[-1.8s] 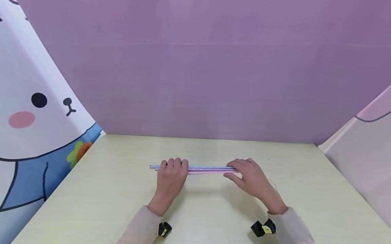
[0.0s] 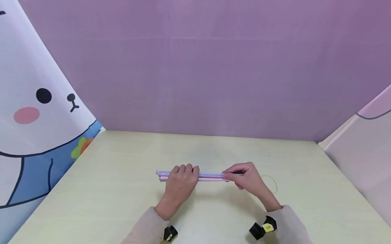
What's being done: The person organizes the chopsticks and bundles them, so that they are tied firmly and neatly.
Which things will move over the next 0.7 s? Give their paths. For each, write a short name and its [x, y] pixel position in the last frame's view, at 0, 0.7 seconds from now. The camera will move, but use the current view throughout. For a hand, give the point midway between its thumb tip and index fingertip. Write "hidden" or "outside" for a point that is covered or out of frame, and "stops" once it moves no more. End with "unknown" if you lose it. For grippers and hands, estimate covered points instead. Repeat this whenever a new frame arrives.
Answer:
right hand: [223, 176] [235, 158]

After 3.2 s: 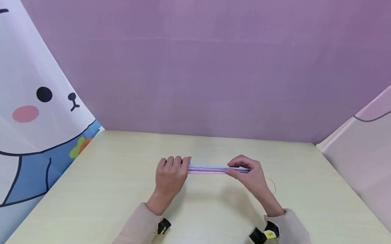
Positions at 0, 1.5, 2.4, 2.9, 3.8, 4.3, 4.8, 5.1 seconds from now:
left hand: [183, 161] [179, 160] [176, 160] [174, 160] [176, 159] stops
right hand: [227, 169] [249, 172] [267, 179] [268, 185] [268, 194] stops

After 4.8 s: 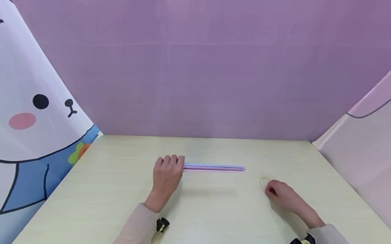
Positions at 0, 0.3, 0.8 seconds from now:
right hand: [267, 194] [267, 193] [267, 184]

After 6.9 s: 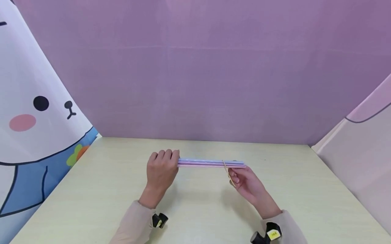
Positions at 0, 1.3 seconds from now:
yellow rubber band: [229, 173] [238, 167]
right hand: [231, 168] [246, 160]

